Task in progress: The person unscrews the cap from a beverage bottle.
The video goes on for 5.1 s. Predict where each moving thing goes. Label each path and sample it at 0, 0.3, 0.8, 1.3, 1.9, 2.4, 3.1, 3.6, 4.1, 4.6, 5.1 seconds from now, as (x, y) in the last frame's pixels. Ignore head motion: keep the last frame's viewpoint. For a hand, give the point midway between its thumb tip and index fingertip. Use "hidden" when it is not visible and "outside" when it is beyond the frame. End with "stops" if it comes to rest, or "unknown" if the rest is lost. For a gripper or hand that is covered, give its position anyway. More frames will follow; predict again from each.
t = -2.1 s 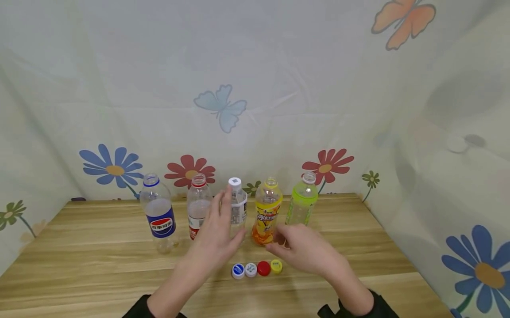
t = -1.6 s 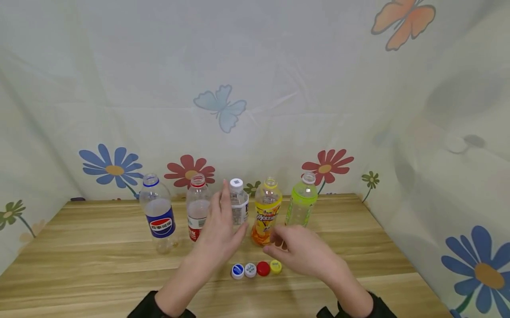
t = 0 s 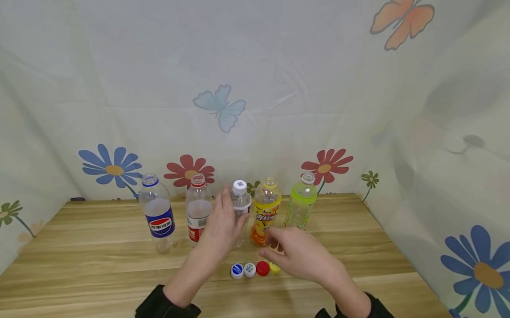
clear plastic bottle with white label: (239, 215) (239, 217) (240, 226) (239, 232) (234, 242) (229, 246) stops
white bottle cap: (240, 185) (242, 190) (246, 201) (251, 208) (253, 226) (252, 236) (260, 227) (263, 224) (262, 226) stops
left hand: (243, 199) (244, 203) (247, 213) (247, 221) (244, 234) (242, 243) (235, 243) (233, 245) (231, 246) stops
right hand: (265, 248) (266, 246) (265, 235) (267, 218) (258, 223) (251, 233) (260, 225) (262, 221) (261, 222) (262, 228) (262, 227)

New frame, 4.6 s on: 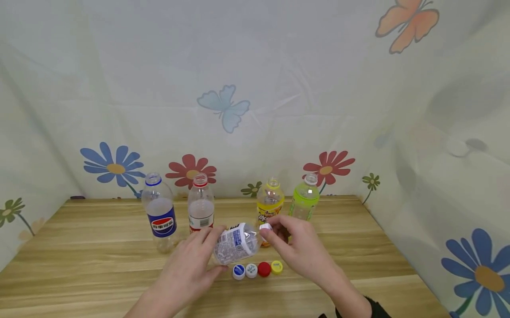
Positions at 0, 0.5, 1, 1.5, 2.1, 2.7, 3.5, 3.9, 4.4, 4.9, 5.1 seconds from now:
left hand: (232, 246) (231, 244) (231, 245) (231, 245) (229, 244) (228, 246) (231, 253) (230, 253) (228, 255) (230, 260) (230, 260)

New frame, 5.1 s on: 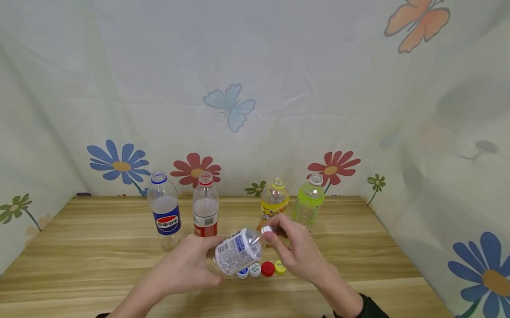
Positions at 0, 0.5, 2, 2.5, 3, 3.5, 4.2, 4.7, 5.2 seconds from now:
clear plastic bottle with white label: (233, 253) (229, 253) (226, 245) stops
left hand: (234, 259) (229, 257) (221, 248) stops

